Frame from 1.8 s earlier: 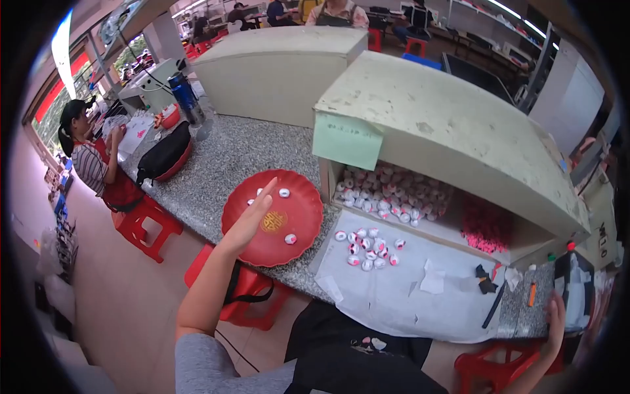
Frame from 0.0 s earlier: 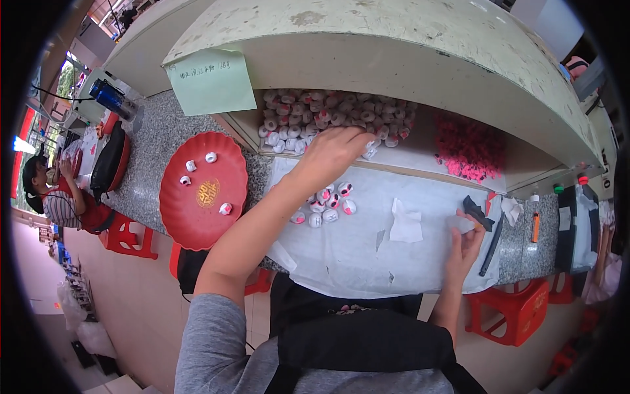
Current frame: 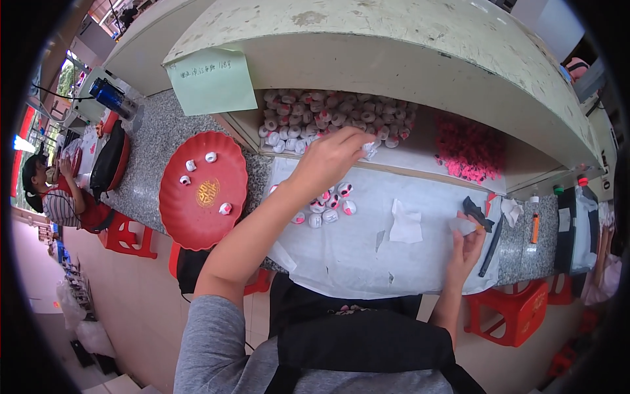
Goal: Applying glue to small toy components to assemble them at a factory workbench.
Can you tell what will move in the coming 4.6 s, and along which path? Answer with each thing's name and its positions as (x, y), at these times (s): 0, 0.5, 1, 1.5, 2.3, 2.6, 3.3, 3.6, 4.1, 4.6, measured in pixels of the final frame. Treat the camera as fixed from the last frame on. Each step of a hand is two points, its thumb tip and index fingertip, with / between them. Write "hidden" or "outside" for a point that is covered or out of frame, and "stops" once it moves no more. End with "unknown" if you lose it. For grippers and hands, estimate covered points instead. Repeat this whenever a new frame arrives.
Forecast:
left hand: (357, 156)/(369, 143) (360, 222)/(360, 198) (365, 245)/(365, 217) (367, 246)/(366, 217) (368, 245)/(368, 218) (367, 249)/(368, 219) (373, 250)/(375, 222) (372, 251)/(375, 224) (355, 232)/(353, 206) (345, 229)/(341, 204)
right hand: (459, 232)/(471, 216) (429, 241)/(433, 220) (436, 277)/(458, 246) (392, 296)/(437, 273) (399, 295)/(430, 279) (388, 295)/(434, 280) (401, 291)/(433, 278) (393, 295)/(428, 279) (431, 254)/(456, 243) (449, 171)/(458, 167)

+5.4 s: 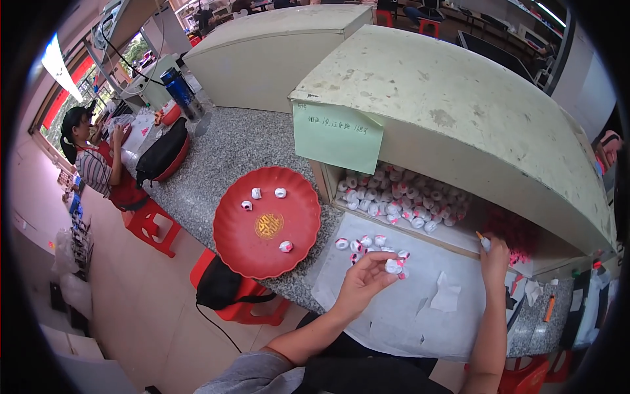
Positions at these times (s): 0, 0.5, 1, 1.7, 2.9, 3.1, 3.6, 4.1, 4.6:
left hand: (396, 281)/(395, 259) (396, 277)/(394, 255) (402, 292)/(405, 270) (408, 292)/(411, 270) (410, 300)/(420, 285) (411, 301)/(421, 288) (408, 307)/(415, 289) (411, 316)/(420, 302) (411, 313)/(418, 302)
right hand: (485, 248)/(489, 237) (476, 261)/(476, 255) (422, 302)/(424, 291) (421, 300)/(424, 297) (426, 306)/(431, 303) (425, 304)/(429, 301) (420, 309)/(433, 298) (414, 319)/(422, 299) (414, 315)/(421, 298)

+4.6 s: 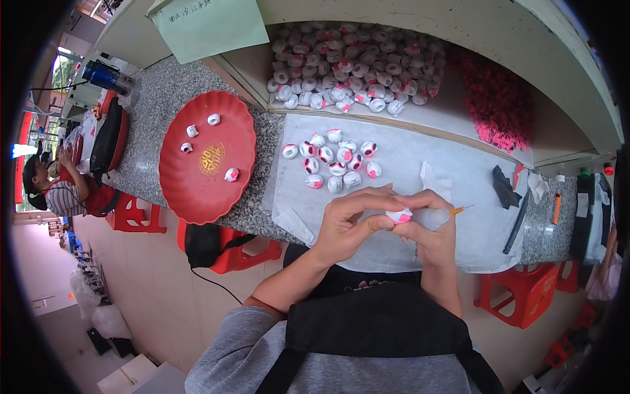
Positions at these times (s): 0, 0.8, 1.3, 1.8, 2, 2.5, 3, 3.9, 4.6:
right hand: (396, 227)/(400, 202) (397, 224)/(397, 197) (394, 224)/(393, 197) (387, 229)/(390, 203) (385, 230)/(390, 205) (392, 237)/(395, 216) (411, 216)/(411, 192) (422, 226)/(423, 209) (433, 231)/(436, 206)

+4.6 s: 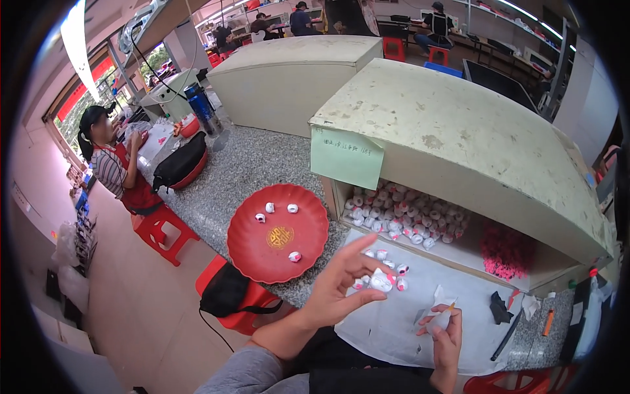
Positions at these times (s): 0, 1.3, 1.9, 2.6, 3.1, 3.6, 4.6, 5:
left hand: (383, 296)/(383, 246) (412, 306)/(415, 282) (413, 309)/(416, 286) (413, 310)/(417, 288) (414, 310)/(418, 287) (416, 313)/(423, 293) (382, 280)/(379, 259) (377, 280)/(373, 259)
right hand: (436, 328)/(442, 311) (428, 343)/(468, 332) (430, 346)/(461, 336) (422, 349)/(463, 337) (427, 347)/(460, 339) (419, 344)/(457, 335) (489, 277)/(498, 268) (484, 243)/(485, 235)

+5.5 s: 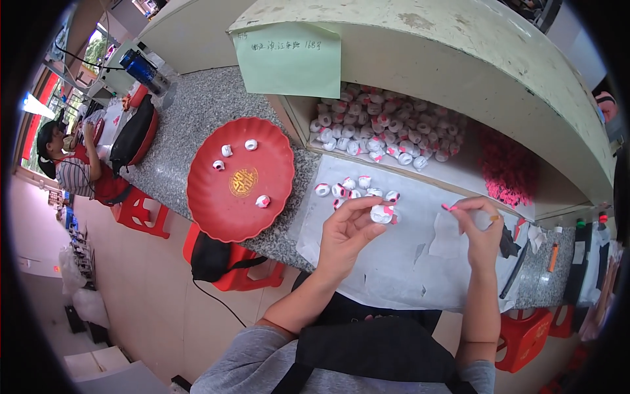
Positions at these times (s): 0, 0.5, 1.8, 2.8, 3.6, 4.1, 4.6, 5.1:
left hand: (382, 229)/(379, 200) (390, 238)/(395, 219) (394, 258)/(404, 240) (401, 260)/(412, 237) (403, 259)/(413, 236) (402, 257)/(411, 234) (398, 250)/(408, 231) (387, 230)/(401, 218)
right hand: (456, 212)/(459, 209) (408, 245)/(416, 238) (402, 261)/(408, 240) (410, 259)/(413, 237) (410, 260)/(417, 239) (411, 258)/(418, 235) (403, 256)/(413, 233) (423, 250)/(433, 227)

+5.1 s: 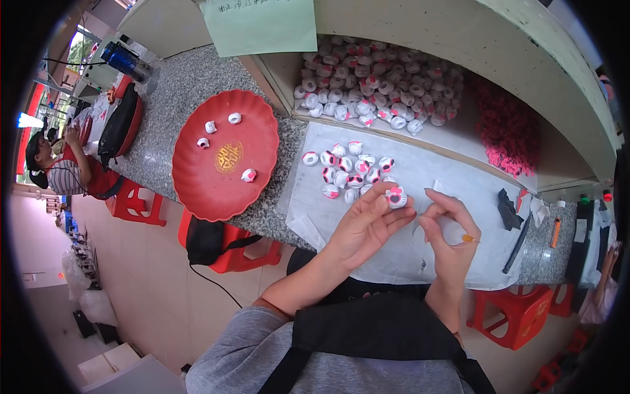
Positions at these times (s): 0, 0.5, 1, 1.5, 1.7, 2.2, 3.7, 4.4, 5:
left hand: (378, 200)/(394, 186) (309, 183)/(313, 158) (338, 180)/(337, 144) (412, 138)/(417, 130) (411, 142)/(418, 136) (452, 188)/(465, 180) (401, 169)/(416, 181) (402, 211)/(410, 192) (408, 228)/(408, 198)
right hand: (419, 221)/(429, 195) (442, 223)/(453, 205) (452, 227)/(462, 210) (465, 231)/(478, 217) (469, 235)/(481, 221) (485, 218)/(492, 207) (463, 229)/(470, 207) (496, 235)/(507, 215) (452, 284)/(483, 261)

